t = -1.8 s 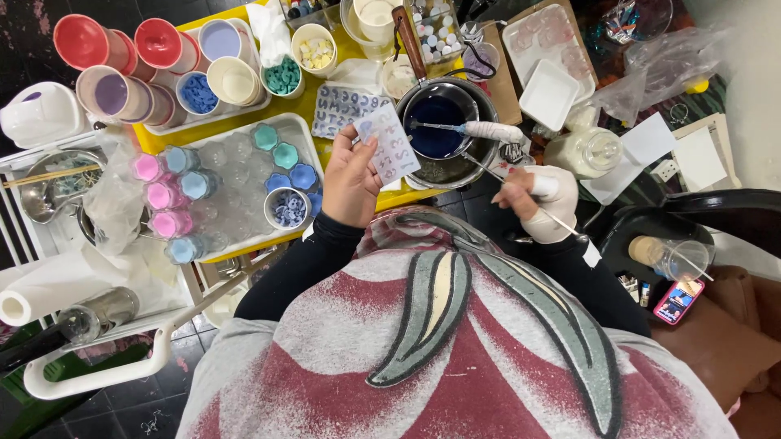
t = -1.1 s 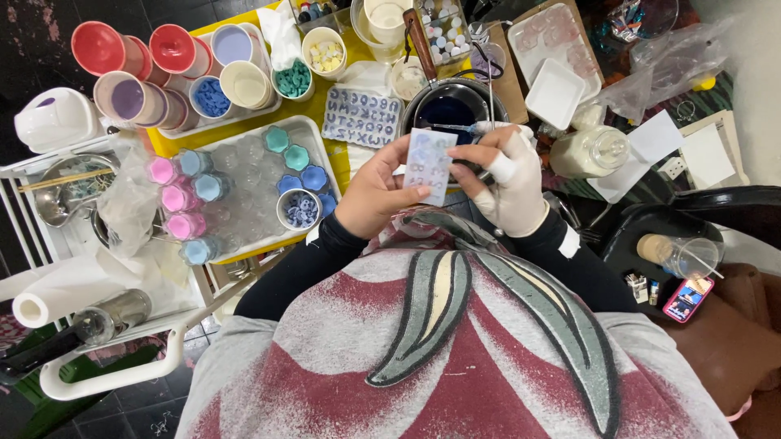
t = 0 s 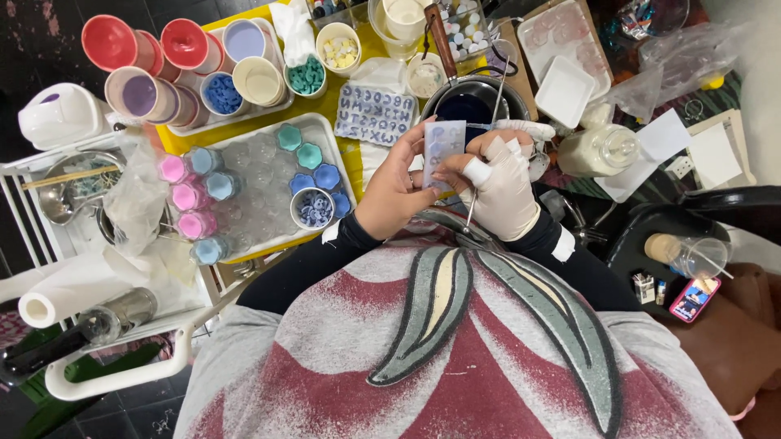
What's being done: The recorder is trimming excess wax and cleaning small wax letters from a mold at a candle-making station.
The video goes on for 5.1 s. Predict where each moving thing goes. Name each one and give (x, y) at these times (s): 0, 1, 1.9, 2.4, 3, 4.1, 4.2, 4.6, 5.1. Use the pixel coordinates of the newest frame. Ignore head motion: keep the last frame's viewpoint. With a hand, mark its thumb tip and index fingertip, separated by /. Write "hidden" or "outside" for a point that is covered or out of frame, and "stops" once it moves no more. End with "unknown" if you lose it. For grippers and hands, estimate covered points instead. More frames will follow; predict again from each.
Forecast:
small translucent silicone mold: (444, 156) (401, 145) (367, 133) (383, 141) (394, 166) (343, 189) (344, 188) (359, 188) (342, 197)
long metal spatula with ball end: (487, 146) (517, 122) (498, 133) (514, 152) (497, 145) (467, 149) (465, 149) (472, 148) (468, 141)
left hand: (434, 193)/(431, 120) (413, 179)/(389, 119) (399, 173)/(377, 113) (404, 179)/(388, 118) (410, 188)/(413, 146) (415, 195)/(398, 188) (415, 195)/(399, 186) (419, 197)/(407, 188) (412, 193)/(400, 186)
right hand: (439, 180)/(449, 168) (474, 138)/(478, 129) (453, 182)/(454, 129) (465, 204)/(467, 160) (505, 153)/(496, 153) (424, 194)/(419, 146) (425, 196)/(418, 147) (429, 194)/(432, 155) (423, 196)/(416, 167)

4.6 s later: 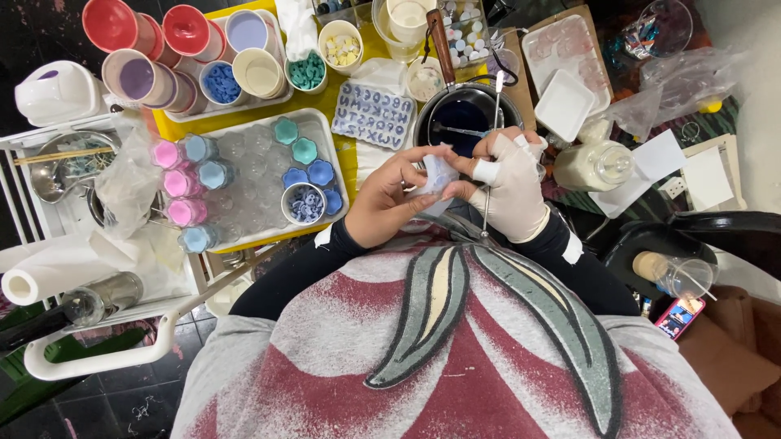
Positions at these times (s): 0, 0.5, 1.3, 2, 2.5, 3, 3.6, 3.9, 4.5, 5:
small translucent silicone mold: (438, 183) (430, 190) (405, 187) (403, 187) (391, 169) (381, 168) (314, 189) stops
long metal spatula with ball end: (492, 155) (490, 147) (478, 149) (496, 145) (501, 182) (514, 157) (522, 149) (511, 156) (508, 151) (496, 148)
small blue wax character: hidden hidden hidden (454, 176) (452, 182) (452, 187) (453, 183) (437, 187) (431, 191) (443, 192)
left hand: (433, 200)/(423, 190) (427, 196)/(416, 188) (426, 191)/(414, 184) (425, 185)/(417, 175) (404, 170)/(402, 138) (375, 170)/(379, 157) (389, 160)/(389, 151) (433, 208)/(445, 167) (437, 210)/(444, 186) (443, 203)/(451, 178)
right hand: (444, 198)/(451, 159) (438, 200)/(435, 169) (432, 192)/(435, 171) (441, 186)/(460, 168) (444, 188)/(461, 179) (448, 189)/(465, 179) (457, 181)/(461, 182) (447, 188)/(444, 190) (455, 190)/(433, 194) (453, 191)/(437, 184)

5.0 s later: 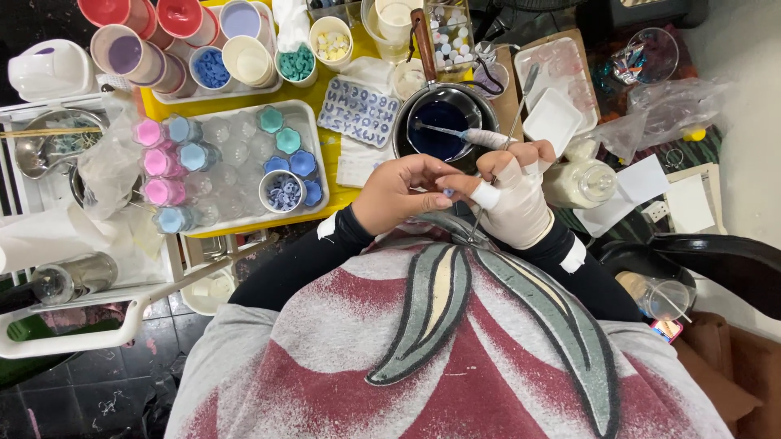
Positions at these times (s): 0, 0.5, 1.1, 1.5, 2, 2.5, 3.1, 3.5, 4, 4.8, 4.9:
long metal spatula with ball end: (504, 152) (498, 174) (488, 162) (492, 153) (506, 156) (490, 134) (494, 126) (542, 134) (541, 154) (546, 173) (553, 169)
small blue wax character: (448, 193) (437, 173) (437, 176) (438, 172) (443, 168) (409, 160) (410, 164) (413, 165) (427, 170) (431, 173) (433, 172)
left hand: (447, 204)/(456, 180) (436, 180)/(442, 178) (434, 181)/(430, 171) (436, 178)/(432, 164) (440, 179)/(437, 172) (405, 167)/(407, 169) (405, 171)/(409, 173) (409, 170)/(413, 174) (423, 175)/(425, 179) (426, 179)/(429, 183) (426, 177)/(432, 180)
right hand: (457, 192)/(443, 184) (449, 183)/(455, 162) (443, 179)/(444, 169) (447, 171)/(452, 168) (455, 162)/(463, 157) (452, 154)/(454, 147) (453, 150)/(456, 145) (492, 152)/(508, 136) (509, 153)/(498, 138) (514, 159)/(534, 129) (538, 165)/(557, 124)

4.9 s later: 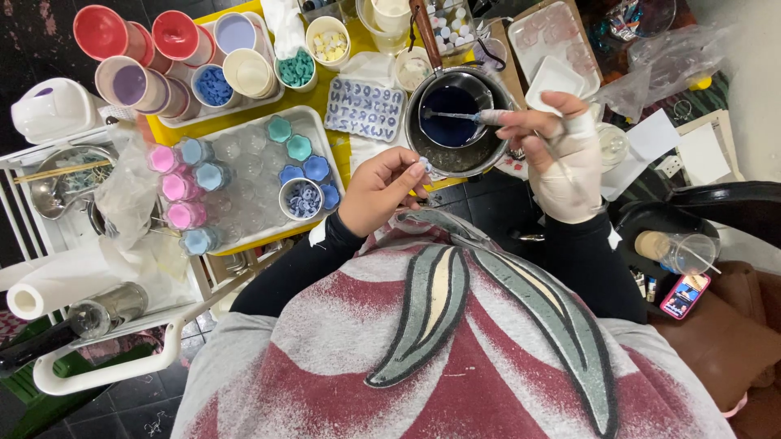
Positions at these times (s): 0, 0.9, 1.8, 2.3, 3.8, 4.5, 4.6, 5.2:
long metal spatula with ball end: (545, 144) (529, 153) (545, 159) (545, 161) (547, 169) (542, 168) stops
right hand: (528, 142)/(544, 96) (587, 123)/(534, 112) (563, 164)/(534, 160) (560, 168)/(533, 163) (565, 177)/(539, 170) (557, 174)/(528, 169) stops

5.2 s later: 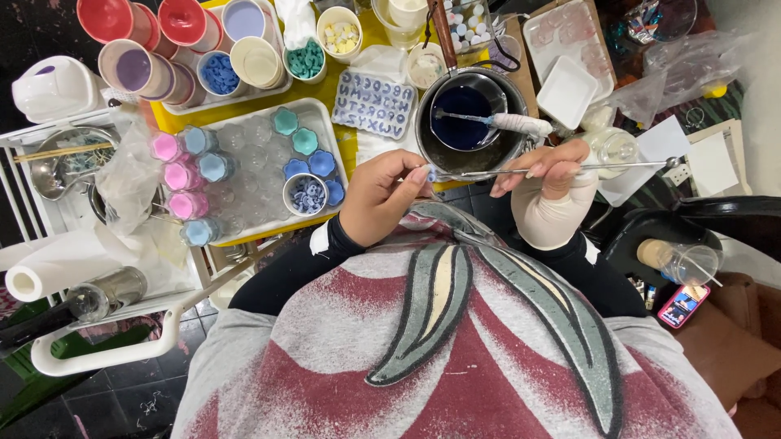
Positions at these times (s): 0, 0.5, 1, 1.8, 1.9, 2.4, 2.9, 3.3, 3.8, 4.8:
long metal spatula with ball end: (555, 168) (556, 161) (557, 163) (554, 158) (554, 159) (554, 158) (555, 162) (528, 146) (490, 161) (532, 140)
small blue wax character: (432, 173) (434, 177) (436, 177) (437, 185) (437, 185) (436, 185) (437, 186) (438, 188) (444, 185) (437, 172)
left hand: (422, 174)/(428, 174) (425, 178)/(431, 177) (427, 178)/(430, 180) (428, 183)/(432, 184) (429, 183)/(432, 186) (427, 182)/(431, 183) (428, 184)/(432, 185) (430, 185)/(433, 191) (435, 185)/(437, 184) (424, 171)/(436, 171)
right hand: (571, 173)/(541, 170) (574, 163)/(543, 167) (574, 167)/(547, 164) (574, 155)/(542, 165) (576, 157)/(544, 165) (575, 154)/(546, 160) (577, 156)/(547, 168) (563, 175)/(527, 165) (444, 197)/(489, 185) (569, 164)/(543, 157)

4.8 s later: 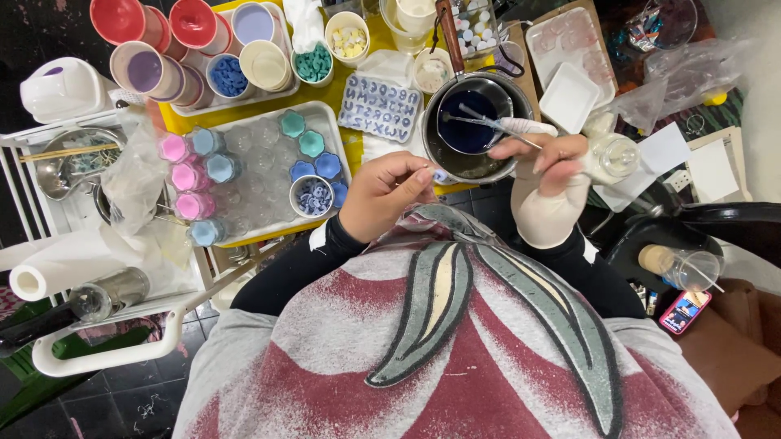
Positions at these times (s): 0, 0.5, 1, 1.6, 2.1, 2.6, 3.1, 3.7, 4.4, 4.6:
long metal spatula with ball end: (532, 145) (501, 183) (480, 191) (586, 181) (572, 213) (558, 218) (554, 227) (564, 226) (532, 249) (526, 249)
left hand: (425, 174)/(436, 174) (433, 185)/(440, 181) stops
right hand: (568, 169)/(543, 161) (439, 199)/(491, 182) (448, 193)/(472, 203) (595, 195)/(553, 179) (550, 231)/(526, 212) (531, 238)/(512, 217) (522, 243)/(509, 222) (534, 239)/(519, 223) (491, 254)/(494, 235) (486, 258)/(488, 233)

